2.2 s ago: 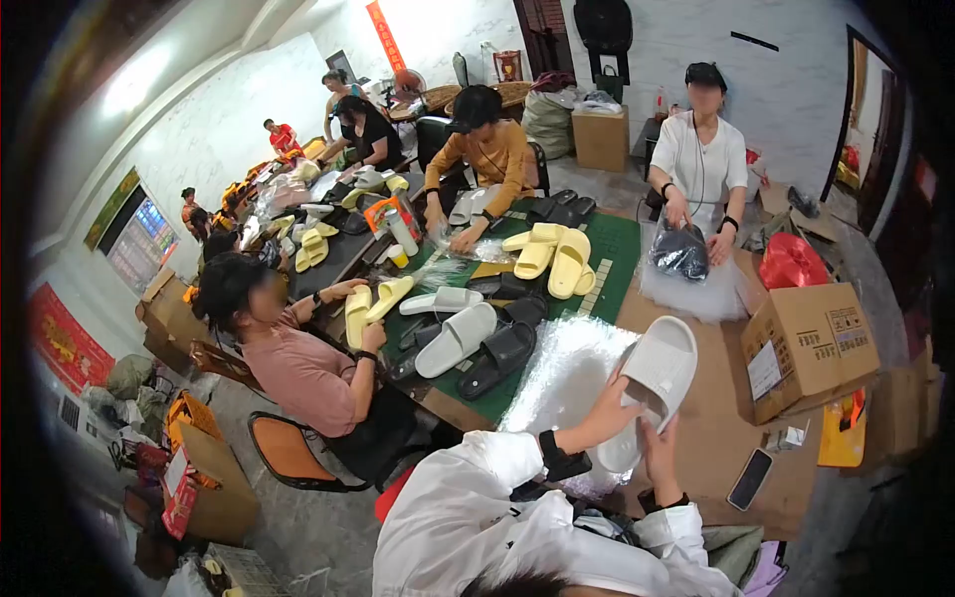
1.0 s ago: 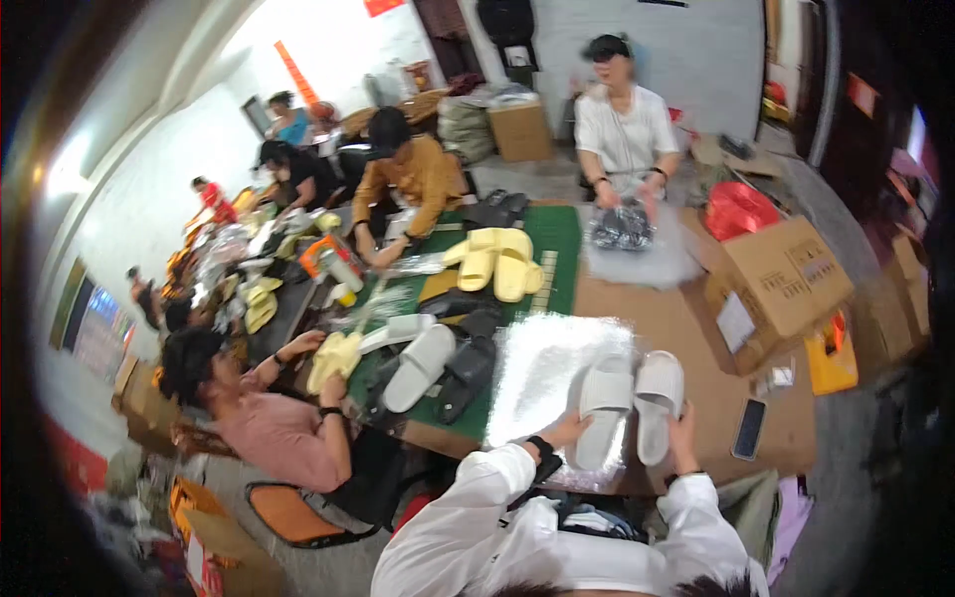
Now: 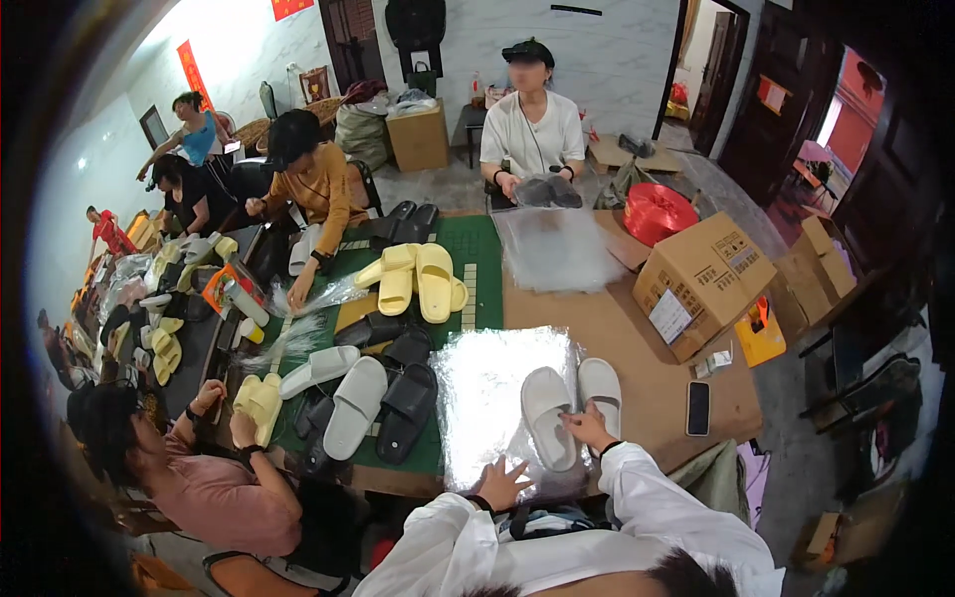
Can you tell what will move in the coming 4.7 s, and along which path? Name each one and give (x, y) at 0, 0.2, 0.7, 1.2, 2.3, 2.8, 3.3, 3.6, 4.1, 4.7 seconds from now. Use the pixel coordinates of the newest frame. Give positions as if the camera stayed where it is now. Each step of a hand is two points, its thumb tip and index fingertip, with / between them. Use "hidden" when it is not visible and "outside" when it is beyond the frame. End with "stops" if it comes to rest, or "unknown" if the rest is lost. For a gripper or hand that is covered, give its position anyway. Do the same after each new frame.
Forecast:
pair of light grey slippers: (573, 410) (582, 403) (615, 423) (616, 472) (597, 457) (606, 436) (596, 421) (601, 399) (622, 395) (620, 352)
clear plastic bag: hidden hidden hidden (507, 400) (513, 401) (530, 403) (568, 397) (601, 410) (626, 407) (626, 365)
left hand: (516, 494)/(533, 483) (519, 494)/(536, 479) (545, 489)/(540, 452) (537, 467)/(539, 452) (548, 439)/(554, 416) (556, 442)/(560, 418) (583, 461)/(598, 436) (630, 491)/(649, 478) (609, 492)/(614, 477) (390, 415)/(370, 404)
right hand: (565, 426)/(566, 416) (572, 414)/(583, 398) (629, 432)/(626, 423) (637, 462)/(629, 467) (615, 453)/(610, 451) (602, 452)/(605, 443) (588, 447)/(593, 434) (593, 410)/(600, 397) (618, 391)/(624, 383) (626, 463)/(625, 453)

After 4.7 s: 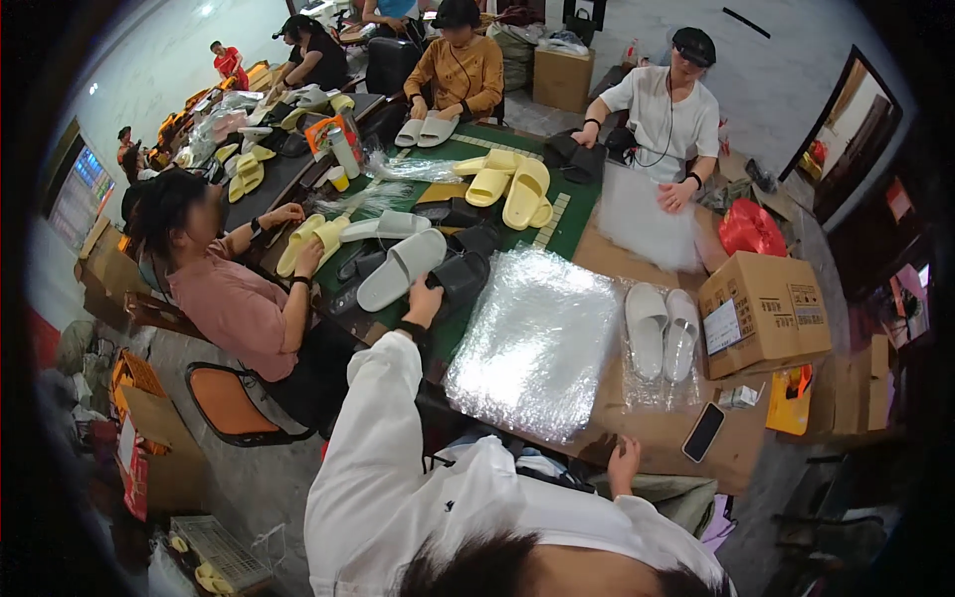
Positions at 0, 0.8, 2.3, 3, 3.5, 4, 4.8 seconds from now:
pair of light grey slippers: (398, 258) (425, 230) (597, 370) (590, 369) (588, 406) (584, 423) (604, 407)
left hand: (440, 288)/(427, 271) (393, 233)/(396, 231) (580, 377)/(583, 371) (523, 429)/(536, 421) (526, 405)/(547, 393) (542, 374)/(571, 357) (554, 377)/(583, 352)
right hand: (619, 445)/(623, 436) (558, 413)/(560, 401) (628, 371)/(646, 352) (582, 378)/(591, 370) (608, 424)/(604, 419) (598, 439)/(590, 435) (587, 428)/(590, 415)

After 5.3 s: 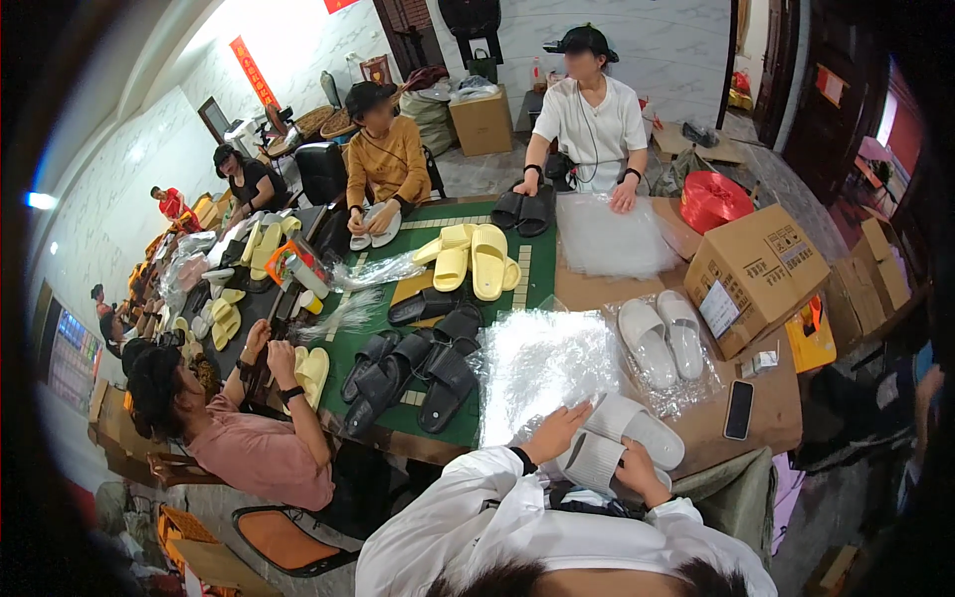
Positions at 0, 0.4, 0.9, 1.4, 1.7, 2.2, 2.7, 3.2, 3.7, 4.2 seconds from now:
pair of light grey slippers: (622, 446) (624, 441) (629, 433) (624, 427) (618, 422) (601, 396) stops
clear plastic bag: (549, 373) (551, 374) (563, 375) (576, 373) (591, 381) (598, 401) stops
left hand: (566, 431)/(591, 405) (574, 433)/(595, 412) (576, 434)/(597, 413) (579, 416)/(590, 397) (595, 436)/(610, 418) (605, 422)/(620, 395) outside/(740, 520) (703, 572)/(719, 539) (591, 544)/(619, 561) (548, 550)/(568, 589)
right hand: (612, 461)/(609, 450) (615, 458)/(614, 444) (617, 457)/(622, 439) (612, 454)/(620, 440) (606, 454)/(617, 443) (601, 453)/(600, 435) (860, 462)/(884, 409) (884, 468)/(911, 433) (875, 471)/(909, 441) unknown

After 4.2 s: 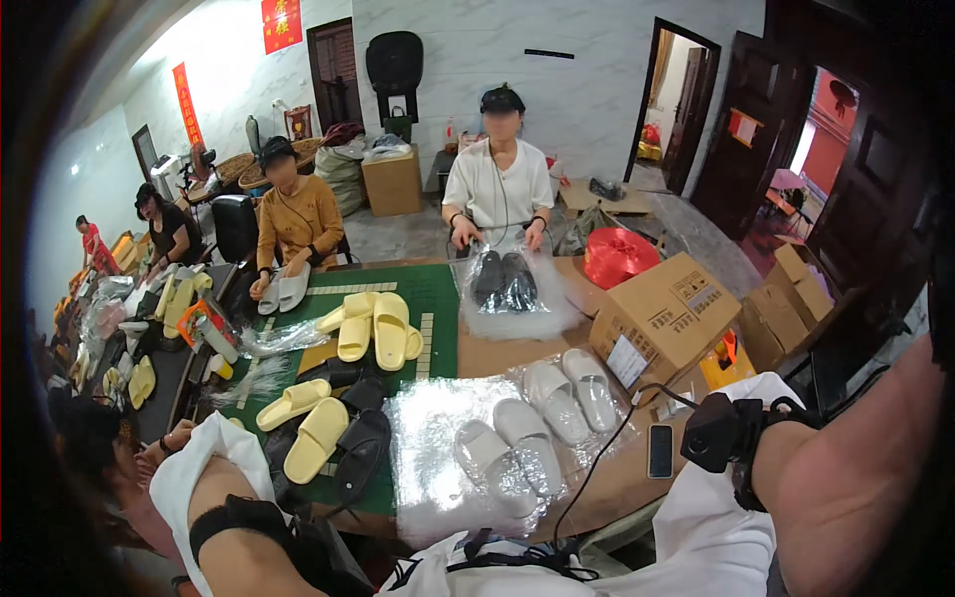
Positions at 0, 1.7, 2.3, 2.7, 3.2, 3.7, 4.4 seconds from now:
pair of light grey slippers: (510, 457) (510, 457) (510, 457) (510, 452) (507, 452) (501, 448) (502, 433)
left hand: outside outside (509, 518)/(514, 489) (500, 529)/(500, 490) (486, 525)/(488, 490) (493, 509)/(472, 473) (495, 477)/(485, 449)
right hand: (767, 552)/(817, 541) (657, 572)/(645, 575) (554, 497)/(552, 484) (515, 524)/(515, 507) (501, 502)/(513, 473) (497, 522)/(495, 491) (523, 486)/(534, 468)

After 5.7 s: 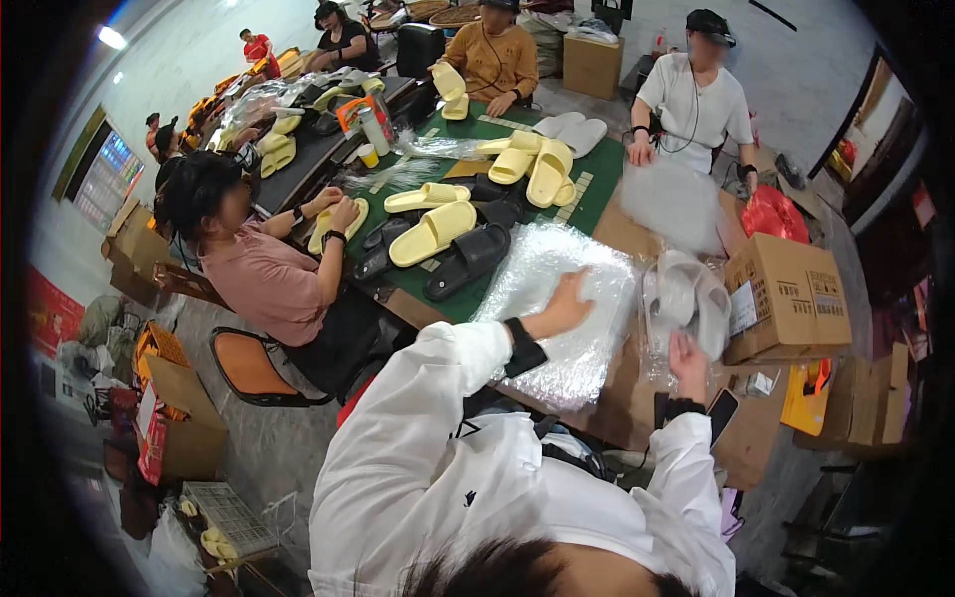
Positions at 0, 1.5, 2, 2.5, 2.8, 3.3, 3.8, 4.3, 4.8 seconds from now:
pair of light grey slippers: (689, 298) (667, 291) stops
pair of yellow slippers: (431, 221) hidden (460, 223) (566, 318) (569, 315) (579, 323) (564, 360) (552, 398) (583, 384)
clear plastic bag: (686, 309) (662, 304) stops
left hand: (590, 304)/(587, 265) (537, 210)/(545, 194) (466, 225)/(470, 221) (568, 311)/(578, 321) (519, 350)/(524, 345) (508, 397)/(525, 398) (511, 386)/(528, 379) (514, 344)/(543, 332) (542, 333)/(550, 320)
right hand: (688, 340)/(681, 333) (551, 374)/(544, 376) (567, 378)/(560, 379) (574, 340)/(592, 324) (599, 335)/(613, 324) (555, 333)/(567, 324) (581, 371)/(574, 363) (567, 409)/(557, 403) (575, 391)/(576, 392)

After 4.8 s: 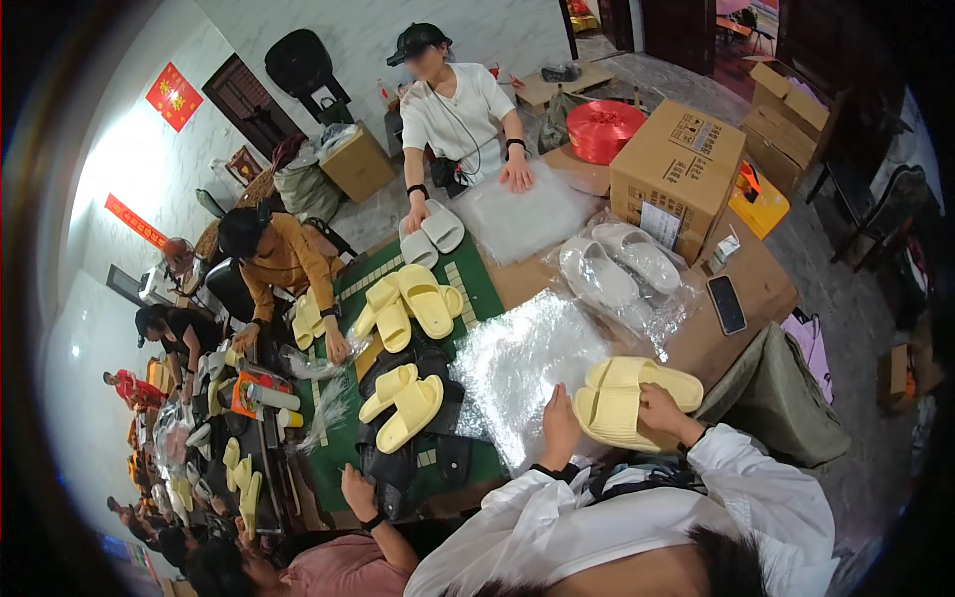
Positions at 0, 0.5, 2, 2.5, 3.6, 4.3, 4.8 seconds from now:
pair of yellow slippers: (634, 401) (628, 400) (591, 392) (586, 403) (589, 399) (598, 354) (592, 361)
clear plastic bag: (537, 373) (536, 372) (534, 372) (538, 372) (551, 347) (586, 346) (580, 346)
left hand: (567, 402)/(562, 386) (582, 411)/(583, 386) (534, 388)/(528, 385) (524, 403)/(520, 394) (545, 418)/(539, 395) (567, 409)/(570, 387) (591, 427)/(587, 417)
right hand: (634, 410)/(635, 408) (617, 429)/(619, 420) (592, 420)/(595, 410) (590, 424)/(591, 415) (596, 417)/(604, 413) (608, 384)/(607, 369) (593, 368)/(597, 356)

